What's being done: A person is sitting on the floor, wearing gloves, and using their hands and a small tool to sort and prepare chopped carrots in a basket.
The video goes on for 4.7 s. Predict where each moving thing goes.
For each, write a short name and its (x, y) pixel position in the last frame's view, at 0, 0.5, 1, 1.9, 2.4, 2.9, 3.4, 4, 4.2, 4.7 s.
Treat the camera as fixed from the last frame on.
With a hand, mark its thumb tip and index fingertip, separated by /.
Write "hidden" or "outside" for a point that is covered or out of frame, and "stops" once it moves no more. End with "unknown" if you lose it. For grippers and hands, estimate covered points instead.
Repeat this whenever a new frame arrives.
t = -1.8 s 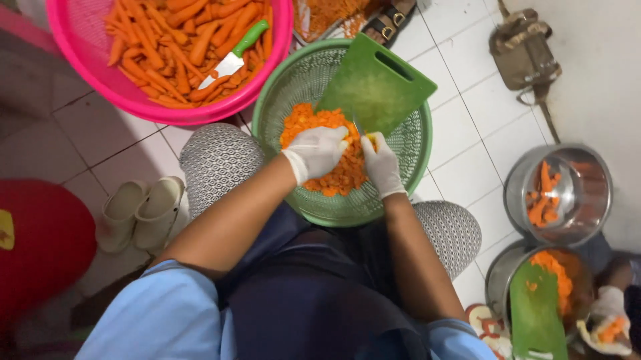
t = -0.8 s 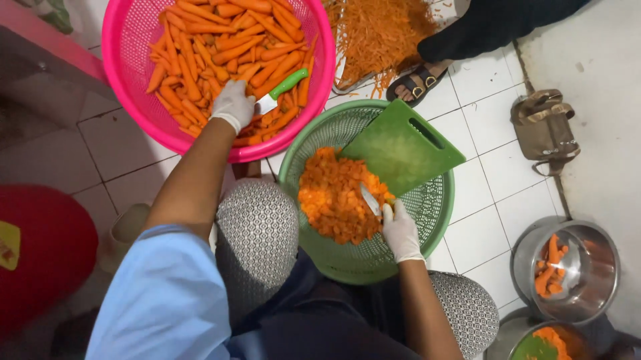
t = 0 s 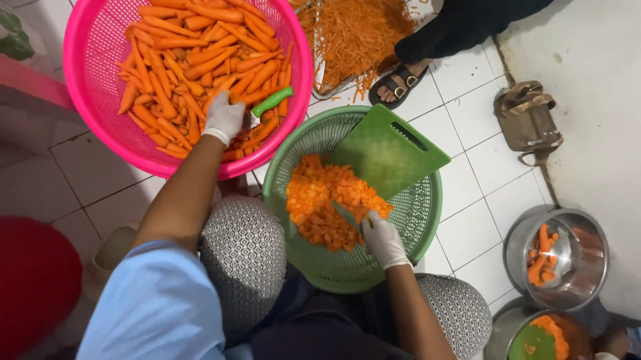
small knife with yellow-green handle: (355, 222) (366, 213) (398, 221) (383, 215) (375, 197) (397, 210) (390, 223) stops
slender peeled carrot: (224, 92) (273, 136) (358, 199) (368, 221) (348, 228) (370, 210) (371, 216) stops
left hand: (243, 104)/(236, 100) (256, 94)/(279, 91) (375, 206)/(370, 195) (379, 227)/(374, 213) (357, 239)/(347, 232) (374, 218)/(371, 207) (385, 221)/(376, 215) (386, 233)/(381, 223) (383, 234)/(380, 225) (377, 228)/(377, 218)
right hand: (359, 222)/(363, 231) (378, 214)/(381, 205) (408, 224)/(395, 201) (389, 224)/(379, 219) (380, 198)/(381, 200) (408, 194)/(391, 174) (393, 236)/(401, 203) (387, 227)/(389, 220) stops

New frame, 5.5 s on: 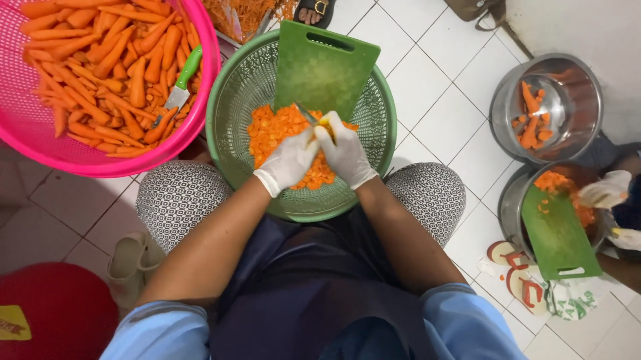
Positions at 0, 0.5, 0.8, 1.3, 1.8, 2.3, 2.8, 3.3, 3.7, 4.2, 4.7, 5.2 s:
left hand: (317, 142)/(316, 142) (314, 137)/(316, 131) (313, 141)/(316, 130) (316, 141)/(317, 131) (308, 133)/(311, 128) (309, 132)/(310, 126) (324, 147)/(324, 143) (317, 139)/(319, 129) (309, 134)/(310, 130) (309, 131)/(310, 128) (310, 133)/(312, 129) (325, 145)/(327, 136)
right hand: (316, 130)/(319, 128) (316, 133)/(318, 118) (314, 132)/(318, 125) (315, 131)/(318, 126) (317, 132)/(314, 113) (318, 135)/(315, 110) (318, 128)/(323, 126) (317, 130)/(320, 121) (313, 136)/(315, 113) (314, 134)/(315, 113) (313, 132)/(314, 116) (320, 129)/(322, 128)

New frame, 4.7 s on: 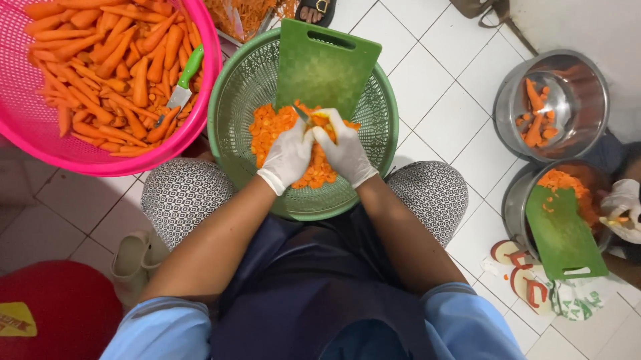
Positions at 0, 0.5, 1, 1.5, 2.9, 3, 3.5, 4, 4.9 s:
small knife with yellow-green handle: (307, 120) (315, 117) (309, 122) (301, 125) (307, 123) (307, 122) (313, 126) (311, 134) (314, 138)
slender peeled carrot: (307, 128) (318, 133) (310, 134) (303, 131) (308, 137) (312, 139) (305, 155) stops
left hand: (310, 132)/(311, 128) (324, 144)/(326, 135) (315, 140)/(315, 130) (305, 135)/(305, 131) (319, 143)/(313, 144) (319, 150)/(317, 146) (308, 160)/(302, 158) stops
right hand: (312, 130)/(313, 115) (320, 127)/(321, 126) (312, 133)/(315, 125) (307, 138)/(309, 119) (309, 134)/(315, 134) (310, 132)/(317, 136) (319, 132)/(322, 127) (317, 139)/(324, 138) (319, 137)/(327, 138)

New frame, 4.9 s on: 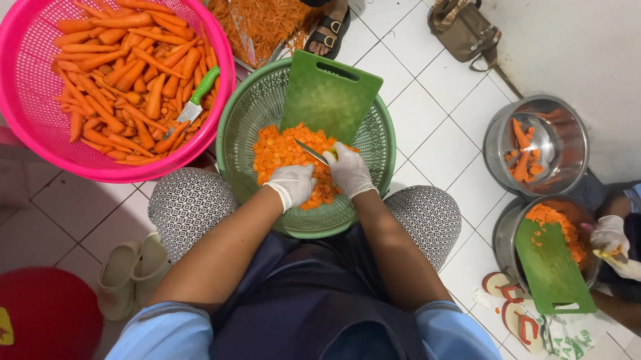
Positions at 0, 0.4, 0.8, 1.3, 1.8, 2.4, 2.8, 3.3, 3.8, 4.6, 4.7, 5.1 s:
small knife with yellow-green handle: (319, 156) (319, 146) (321, 133) (313, 138) (318, 139) (313, 141) (316, 141) (309, 143) (319, 141) (308, 145) (308, 144) (315, 140)
slender peeled carrot: (312, 173) (315, 161) (313, 139) (307, 143) (316, 149) (309, 146) (314, 152) (308, 149) (316, 153) (307, 150) (307, 149) (314, 154)
left hand: (313, 180)/(305, 179) (317, 167)/(309, 167) (315, 141)/(313, 136) (311, 145)/(313, 147) (320, 154)/(323, 148) (313, 149)/(315, 148) (318, 156)/(318, 155) (312, 152)/(311, 151) (319, 157)/(318, 155) (308, 154)/(309, 152) (309, 154)/(310, 152) (318, 159)/(317, 157)
right hand: (325, 155)/(332, 157) (316, 155)/(324, 154) (329, 145)/(320, 126) (320, 153)/(316, 124) (322, 148)/(324, 143) (318, 153)/(317, 136) (317, 152)/(319, 145) (314, 155)/(314, 140) (321, 151)/(321, 148) (313, 156)/(313, 141) (313, 155)/(312, 138) (317, 150)/(319, 148)

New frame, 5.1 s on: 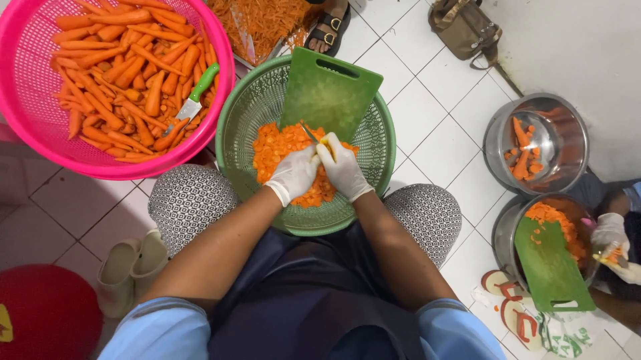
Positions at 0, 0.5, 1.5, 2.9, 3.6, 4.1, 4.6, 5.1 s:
small knife with yellow-green handle: (316, 139) (314, 139) (315, 140) (314, 157) (310, 176) (310, 178) (313, 177) (313, 165)
thick tapered peeled carrot: (153, 94) (153, 94) (153, 94) (153, 94) (153, 94) (155, 101) (158, 111) (161, 122)
left hand: (318, 158)/(317, 156) (319, 161)/(319, 158) (321, 159)/(319, 160) (277, 153)/(275, 142) (154, 107)/(147, 106) (166, 101)/(151, 92) (161, 131)/(158, 118) (162, 126)/(158, 111)
right hand: (317, 149)/(319, 147) (317, 151)/(319, 150) (318, 151)/(321, 149) (317, 161)/(325, 159) (317, 174)/(320, 175) (319, 177)/(315, 177) (316, 174)/(321, 179) (322, 162)/(318, 165)

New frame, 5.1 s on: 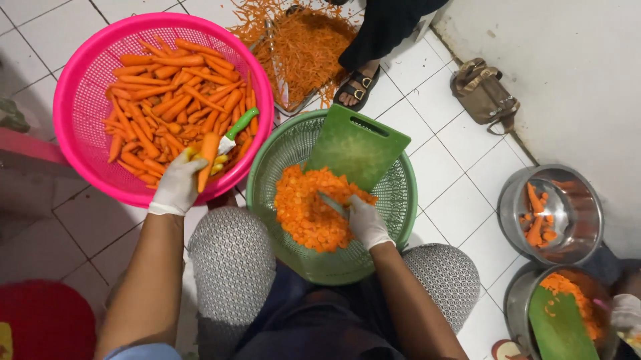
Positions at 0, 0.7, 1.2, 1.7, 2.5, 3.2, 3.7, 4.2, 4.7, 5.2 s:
small knife with yellow-green handle: (340, 208) (375, 178) (361, 189) (370, 198) (283, 169) (364, 189) (363, 190) (359, 192) stops
thick tapered peeled carrot: (207, 160) (342, 184) (348, 194) (361, 216) (342, 226) (351, 190) (356, 197) (352, 194) stops
left hand: (207, 163)/(204, 149) (348, 188)/(346, 186) (358, 197)/(348, 192) (371, 224)/(356, 221) (352, 228)/(339, 222) (362, 194)/(350, 187) (360, 199)/(350, 194) (357, 197)/(348, 192) (353, 197)/(346, 187) (352, 201)/(345, 190)
right hand: (350, 207)/(344, 208) (381, 199)/(370, 177) (365, 204)/(364, 174) (370, 214)/(368, 205) (298, 174)/(284, 150) (372, 204)/(367, 173) (370, 202)/(362, 185) (367, 203)/(361, 178) (361, 205)/(358, 179) (358, 202)/(356, 183)

